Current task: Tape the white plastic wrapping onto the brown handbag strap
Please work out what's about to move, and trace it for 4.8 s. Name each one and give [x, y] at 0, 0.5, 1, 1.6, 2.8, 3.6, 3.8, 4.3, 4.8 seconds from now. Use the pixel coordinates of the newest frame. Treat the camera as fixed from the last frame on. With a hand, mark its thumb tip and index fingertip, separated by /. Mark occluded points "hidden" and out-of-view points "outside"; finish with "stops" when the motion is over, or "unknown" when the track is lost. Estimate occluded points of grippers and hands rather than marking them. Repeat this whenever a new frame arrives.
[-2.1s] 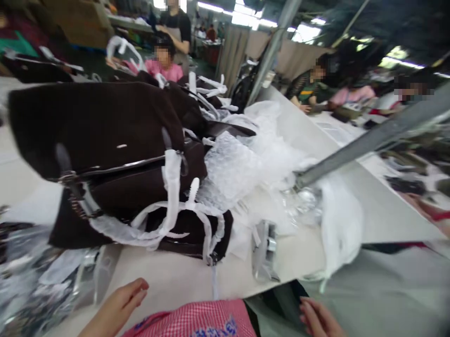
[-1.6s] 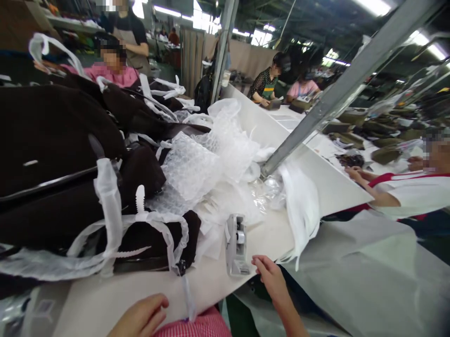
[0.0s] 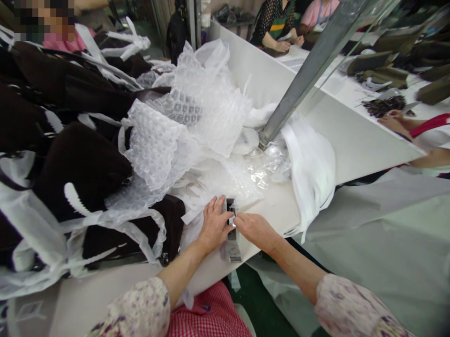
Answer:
piece of clear tape: hidden hidden hidden [236, 252] [236, 244] [237, 246] [235, 250] [237, 242] [236, 249]
left hand: [229, 227]/[234, 216] [230, 227]/[234, 217] [228, 230]/[234, 219] [216, 244]/[224, 245] [237, 237]/[224, 241] [227, 243]/[229, 243] [231, 245]/[233, 246] [232, 244]/[228, 247] [228, 245]/[233, 246]
right hand: [239, 223]/[238, 226] [238, 221]/[236, 223] [239, 221]/[240, 227] [244, 268]/[242, 277] [237, 252]/[235, 248] [242, 254]/[240, 256] [246, 245]/[234, 256] [239, 239]/[238, 243] [239, 257]/[239, 258]

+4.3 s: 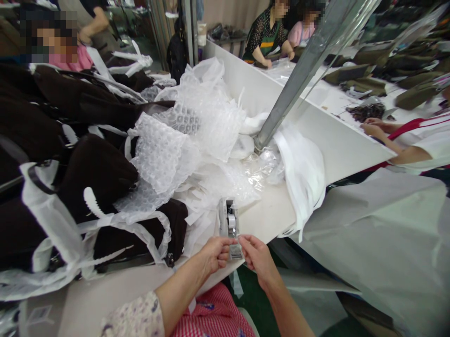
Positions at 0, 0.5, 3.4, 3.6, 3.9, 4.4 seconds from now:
white plastic-wrapped handbag strap end: [192, 305] [192, 305] [192, 305] [192, 305] [188, 289] [195, 300]
left hand: [233, 242]/[229, 244] [229, 243]/[234, 243] [115, 305]/[108, 323] [169, 298]/[162, 314] [178, 278]/[178, 286] [179, 284]/[184, 283]
right hand: [239, 235]/[238, 241] [239, 252]/[240, 255] unknown

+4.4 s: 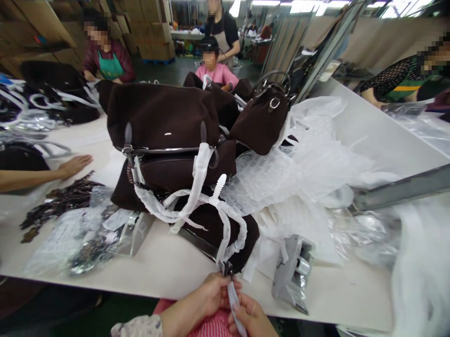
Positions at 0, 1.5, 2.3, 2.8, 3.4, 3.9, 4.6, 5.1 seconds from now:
white plastic-wrapped handbag strap end: [235, 303] [221, 296] [224, 297] [229, 281] [223, 291] [224, 292] [229, 278] [230, 276]
left hand: [233, 278]/[235, 281] [231, 268]/[229, 278] [235, 280]/[234, 276] [228, 271]/[232, 272] [229, 274]/[234, 276] [240, 269]/[235, 275] [230, 269]/[232, 271] [226, 273]/[230, 270]
right hand: [233, 303]/[230, 307] [227, 270]/[227, 285] [232, 271]/[232, 278] [234, 268]/[232, 273] stops

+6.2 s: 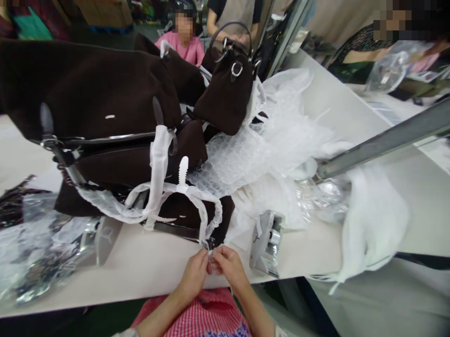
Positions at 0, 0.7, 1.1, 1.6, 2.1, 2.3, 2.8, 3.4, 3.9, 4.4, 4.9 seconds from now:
white plastic-wrapped handbag strap end: [209, 262] [203, 274] [203, 274] [206, 272] [210, 265] [210, 265] [210, 264] [205, 280] [200, 262] [200, 261] [200, 278]
piece of clear tape: hidden [275, 256] [274, 262] [267, 285] [212, 262] [211, 260] [212, 260] hidden hidden hidden hidden
left hand: [210, 253]/[210, 263] [216, 254]/[212, 260] [216, 254]/[212, 260] [215, 255]/[213, 260] [213, 256]/[211, 267] [211, 258]/[211, 268] [210, 255]/[210, 267] [210, 261]/[209, 268] [204, 262]/[207, 273] [204, 263]/[207, 273] [206, 258]/[202, 267]
right hand: [214, 250]/[216, 259] [283, 252]/[276, 258] [277, 256]/[277, 264] [265, 288]/[267, 300] [213, 260]/[215, 270] [213, 258]/[216, 269] [215, 260]/[216, 261] [205, 264]/[208, 267] [202, 258]/[202, 270] [205, 259]/[201, 261] [210, 271]/[205, 275]

